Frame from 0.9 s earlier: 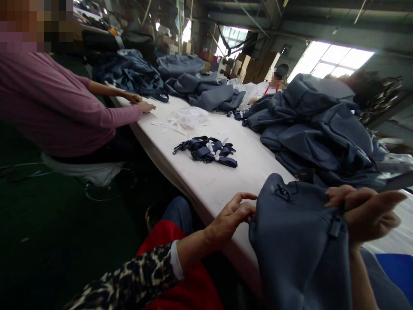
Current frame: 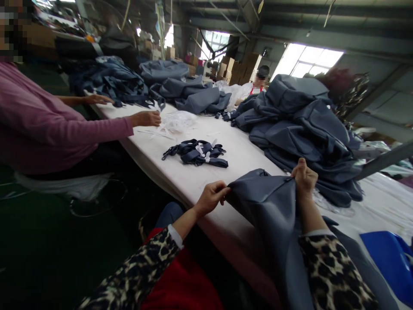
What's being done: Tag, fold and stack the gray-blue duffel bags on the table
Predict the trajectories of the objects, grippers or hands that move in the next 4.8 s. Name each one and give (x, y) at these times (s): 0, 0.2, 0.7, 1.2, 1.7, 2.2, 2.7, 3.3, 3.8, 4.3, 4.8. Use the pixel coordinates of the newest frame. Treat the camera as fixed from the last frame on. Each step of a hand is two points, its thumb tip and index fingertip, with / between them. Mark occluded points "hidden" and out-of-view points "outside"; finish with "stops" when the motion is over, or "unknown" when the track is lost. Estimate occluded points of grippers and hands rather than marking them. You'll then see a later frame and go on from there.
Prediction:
gray-blue duffel bag: (300, 237) (299, 234) (317, 235) (314, 244) (288, 208) (281, 216) (283, 213) (281, 213) (283, 214) (281, 212) (285, 219)
left hand: (232, 188)/(227, 194) (237, 182)/(232, 188) (237, 180)/(231, 188) (255, 198)/(267, 191) (257, 186)/(254, 184) (280, 216)/(285, 204) (280, 218)/(270, 214) (266, 218)/(268, 219) (237, 179)/(236, 182) (228, 191)/(238, 187) (241, 194)/(242, 191)
right hand: (301, 158)/(292, 174) (297, 177)/(301, 166) (311, 219)/(304, 213) (267, 209)/(268, 207) (327, 239)/(332, 240) (302, 235)/(305, 228) (376, 267)/(368, 268) (389, 279)/(409, 278) (323, 263)/(316, 268) (302, 264)/(298, 263) (301, 260)/(301, 243)

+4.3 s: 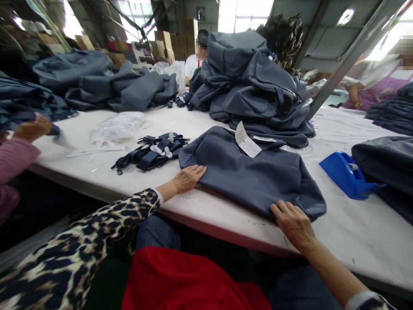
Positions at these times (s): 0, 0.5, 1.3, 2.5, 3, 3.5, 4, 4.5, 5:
gray-blue duffel bag: (250, 176) (254, 181) (256, 179) (303, 177) (312, 203) (295, 225) (281, 150) (276, 186) (279, 186)
left hand: (199, 179)/(207, 170) (209, 176)/(210, 173) (209, 182)/(217, 178) (255, 157)/(249, 155) (265, 158)/(266, 150) (310, 108)/(301, 88) (273, 126)/(275, 104) (264, 223)/(281, 191) (206, 175)/(217, 165)
right hand: (277, 211)/(274, 212) (275, 208)/(272, 194) (259, 212)/(258, 195) (319, 183)/(325, 147) (330, 203)/(325, 196) (339, 164)/(330, 163) (339, 154)/(331, 155) (290, 201)/(286, 200) (276, 198)/(281, 198)

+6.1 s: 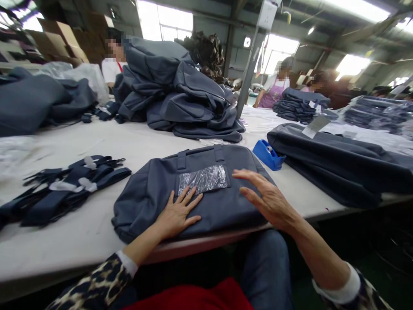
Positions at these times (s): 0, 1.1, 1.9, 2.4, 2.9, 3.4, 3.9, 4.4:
gray-blue duffel bag: (197, 192) (193, 194) (214, 198) (190, 188) (175, 186) (171, 182) (182, 180) (181, 184)
left hand: (199, 217)/(203, 196) (220, 205)/(223, 188) (229, 214)/(227, 190) unknown
right hand: (239, 201)/(234, 190) (277, 181)/(277, 171) (235, 171)/(232, 160) (171, 186)/(166, 181) (141, 221)/(139, 215) (145, 197)/(150, 196) (137, 177)/(142, 162) (146, 151)/(160, 159)

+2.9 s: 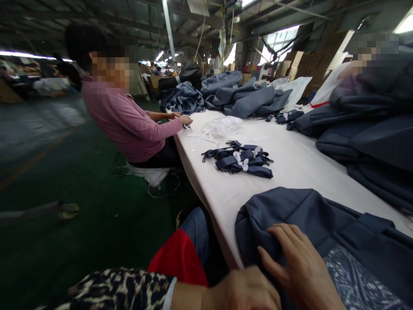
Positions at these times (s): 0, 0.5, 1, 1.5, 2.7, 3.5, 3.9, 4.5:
gray-blue duffel bag: (336, 267) (357, 277) (377, 292) (364, 293) (378, 308) outside outside (374, 293)
left hand: outside (268, 240)/(258, 216) (268, 250)/(272, 233) (256, 245)/(260, 230) (270, 262)/(266, 250) (266, 243)/(268, 240) (259, 234)/(257, 225) (248, 225)/(243, 219)
right hand: (261, 244)/(264, 236) (302, 248)/(307, 252) (293, 201)/(303, 187) (331, 186)/(336, 205) (299, 254)/(303, 260) (307, 218)/(308, 235) (290, 217)/(302, 236) (264, 262)/(276, 242)

